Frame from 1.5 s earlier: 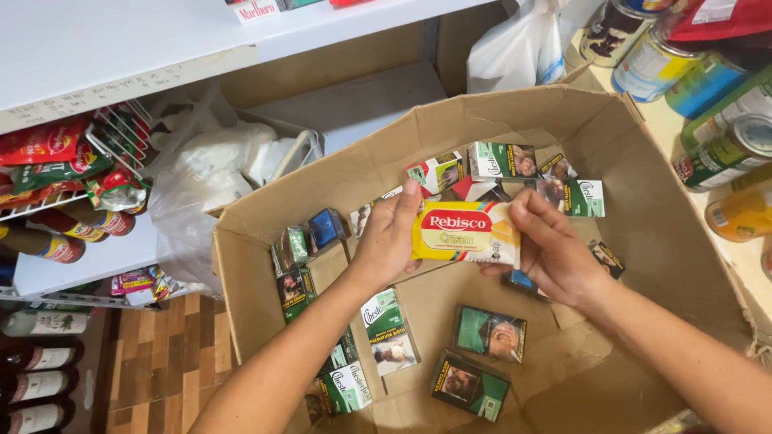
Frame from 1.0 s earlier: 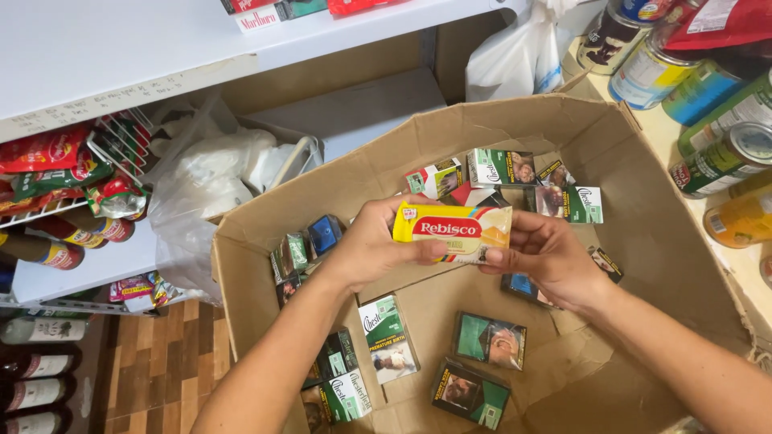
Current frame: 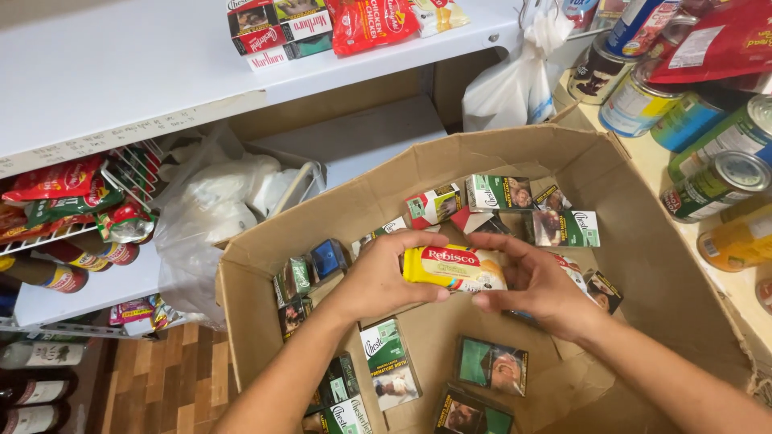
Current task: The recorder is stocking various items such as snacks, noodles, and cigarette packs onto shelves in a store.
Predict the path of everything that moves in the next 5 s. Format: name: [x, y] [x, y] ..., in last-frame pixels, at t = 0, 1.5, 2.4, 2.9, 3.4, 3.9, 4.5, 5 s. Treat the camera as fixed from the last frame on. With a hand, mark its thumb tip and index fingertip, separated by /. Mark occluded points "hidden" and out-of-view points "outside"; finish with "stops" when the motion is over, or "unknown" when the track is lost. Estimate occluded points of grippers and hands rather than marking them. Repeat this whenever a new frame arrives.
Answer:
yellow Rebisco Cream biscuit pack: [454, 268] [463, 237] [493, 46] [493, 27] [497, 18] [490, 3] [474, 4] [480, 4]
left hand: [444, 300]/[445, 243] [448, 279]/[429, 238] [484, 96]/[484, 69] [492, 74]/[486, 47] [494, 86]/[489, 47] [496, 95]/[471, 29] [492, 101]/[464, 24] [496, 103]/[460, 29]
right hand: [480, 298]/[469, 242] [485, 268]/[482, 229] [509, 88]/[515, 48] [508, 52]/[517, 39] [515, 75]/[522, 34] [498, 91]/[505, 22] [494, 97]/[498, 21] [496, 102]/[504, 21]

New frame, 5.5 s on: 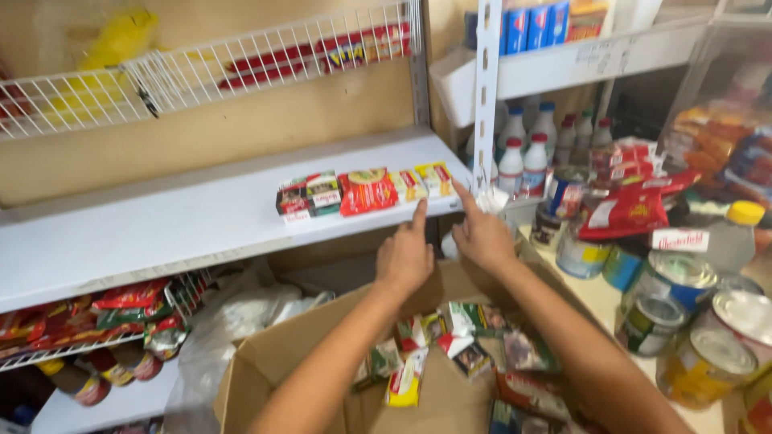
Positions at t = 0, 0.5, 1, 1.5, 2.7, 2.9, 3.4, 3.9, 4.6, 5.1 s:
yellow Rebisco Cream biscuit pack: [407, 379] [407, 379] [396, 339] [418, 341] [410, 343] [413, 341] [403, 329] [395, 336] [396, 324] [398, 326]
left hand: [430, 249]/[419, 197] [387, 345]/[386, 327] [411, 358]/[380, 345] [395, 369]/[388, 327] [368, 314]/[378, 332] [372, 310]/[381, 330] [394, 327]/[401, 317] [379, 322]/[393, 316] [380, 326]/[388, 307] [391, 353]/[384, 299]
right hand: [456, 231]/[459, 181] [429, 326]/[421, 307] [432, 381]/[423, 359] [450, 311]/[452, 324] [445, 313]/[431, 329] [451, 312]/[436, 326] [442, 322]/[430, 317] [399, 359]/[417, 306] [427, 332]/[427, 297] [418, 361]/[425, 298]

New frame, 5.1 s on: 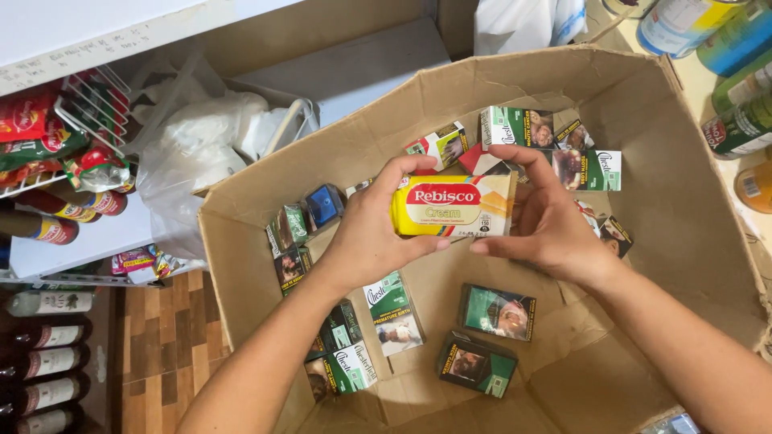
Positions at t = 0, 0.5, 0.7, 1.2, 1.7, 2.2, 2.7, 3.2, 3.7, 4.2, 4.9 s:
yellow Rebisco Cream biscuit pack: [454, 205] [456, 198] [450, 196] [460, 207] [463, 207] [464, 220] [454, 195] [496, 27] outside outside outside
left hand: [447, 245]/[432, 166] [419, 190]/[417, 166] [404, 179]/[411, 185] [402, 184]/[411, 205] [411, 177]/[408, 162] [464, 251]/[442, 178] [448, 226]/[417, 145] [472, 84]/[461, 61] outside outside outside
right hand: [479, 248]/[488, 157] [485, 235]/[486, 170] [490, 213]/[492, 154] [513, 183]/[494, 205] [520, 178]/[493, 200] [483, 236]/[484, 196] [496, 206]/[485, 170] [538, 55]/[540, 7] outside outside outside

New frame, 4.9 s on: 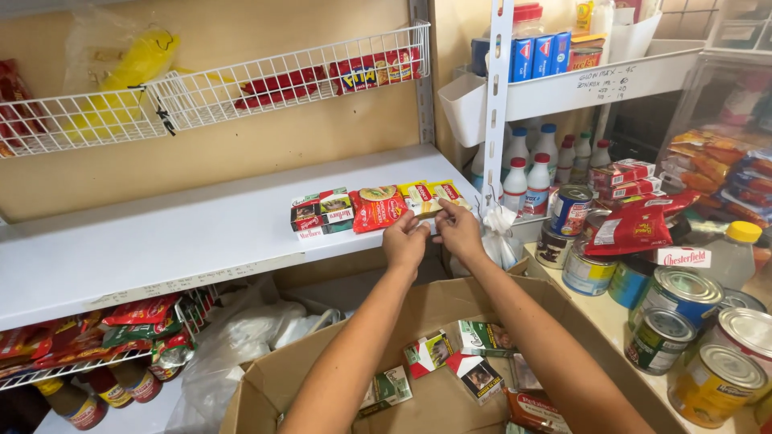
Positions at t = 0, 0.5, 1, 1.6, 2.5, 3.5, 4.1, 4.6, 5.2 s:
orange Rebisco Peanut Butter biscuit pack: [538, 412] [538, 412] [538, 412] [538, 412] hidden [423, 369] [439, 361] [446, 380] [435, 371]
left hand: [427, 224]/[412, 212] [430, 224]/[412, 210] [424, 230]/[405, 204] [442, 395]/[446, 371] [416, 398]/[417, 378] [413, 373]/[422, 361] [402, 354]/[398, 365] [411, 354]/[412, 371] [398, 347]/[405, 360]
right hand: [437, 219]/[437, 200] [434, 217]/[436, 196] [440, 214]/[448, 181] [482, 339]/[468, 311] [514, 391]/[527, 407] [464, 374]/[454, 384] [483, 372]/[492, 376] [488, 362]/[495, 380] [476, 400]/[482, 405]

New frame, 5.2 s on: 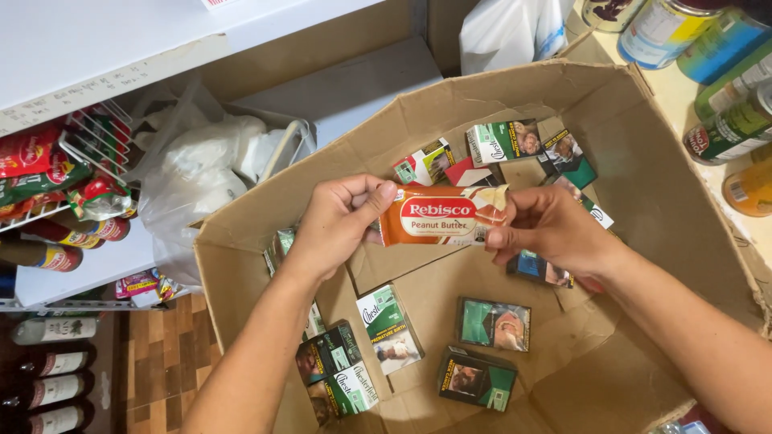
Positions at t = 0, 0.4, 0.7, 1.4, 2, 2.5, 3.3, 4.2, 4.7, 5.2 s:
orange Rebisco Peanut Butter biscuit pack: [443, 216] [448, 217] [449, 238] [446, 201] [483, 33] outside outside outside outside hidden
black and green cigarette pack: [328, 352] [328, 352] [328, 352] [328, 352] [328, 352] hidden hidden hidden hidden [345, 360]
left hand: [387, 187]/[398, 200] [408, 245]/[420, 194] [412, 259]/[425, 220] [375, 167]/[402, 170] [484, 104]/[454, 58] [494, 10]/outside outside [481, 7]/outside [409, 198]/[416, 182] [336, 412]/[315, 370]
right hand: [491, 236]/[497, 240] [495, 238]/[500, 240] [482, 246]/[482, 206] [483, 213]/[467, 183] [507, 73]/[506, 11] outside outside outside [500, 37]/[500, 3] [410, 346]/[361, 302]

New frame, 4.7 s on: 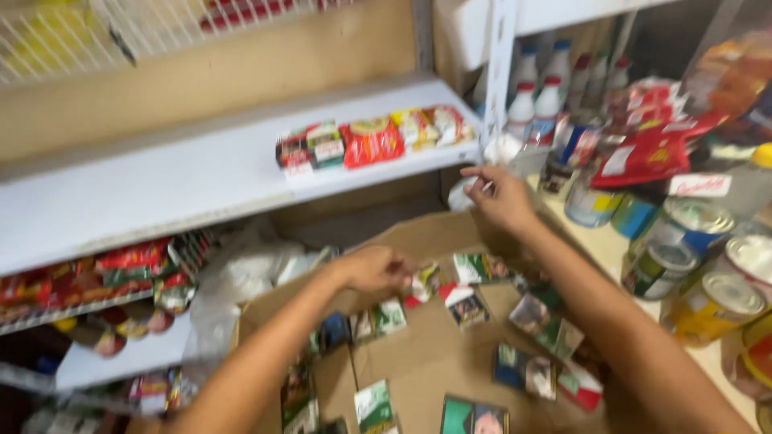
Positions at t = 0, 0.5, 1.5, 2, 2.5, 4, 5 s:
green and white Chesterfield pack: outside outside outside [372, 378] hidden hidden hidden
black and green cigarette pack: hidden outside [378, 355] [382, 316] hidden hidden hidden
green and white Chesterfield pack with dark warning photo: [298, 392] [298, 392] [298, 392] [298, 392] [298, 374] hidden hidden
teal and black cigarette pack with face photo: [473, 417] [473, 417] [473, 417] [473, 417] [473, 417] [431, 346] [419, 343]
blue and black cigarette pack with eye photo: [525, 371] [525, 371] [525, 371] [525, 371] [525, 371] [435, 279] hidden
green and white Chesterfield pack: [545, 325] [545, 325] [545, 325] [545, 325] [545, 325] [468, 260] hidden
red and white Marlboro pack: [580, 383] [580, 383] [580, 383] [580, 383] [580, 383] [580, 383] [419, 277]
left hand: [405, 284]/[412, 275] outside/[309, 433] [363, 333]/[357, 315] [332, 366]/[309, 311] [378, 284]/[381, 270] [413, 366]/[415, 334] [406, 325]/[391, 271]
right hand: [469, 188]/[468, 170] [393, 407]/[359, 365] outside [383, 394]/[351, 366] outside/[285, 422] [454, 300]/[476, 229] [400, 284]/[421, 267]

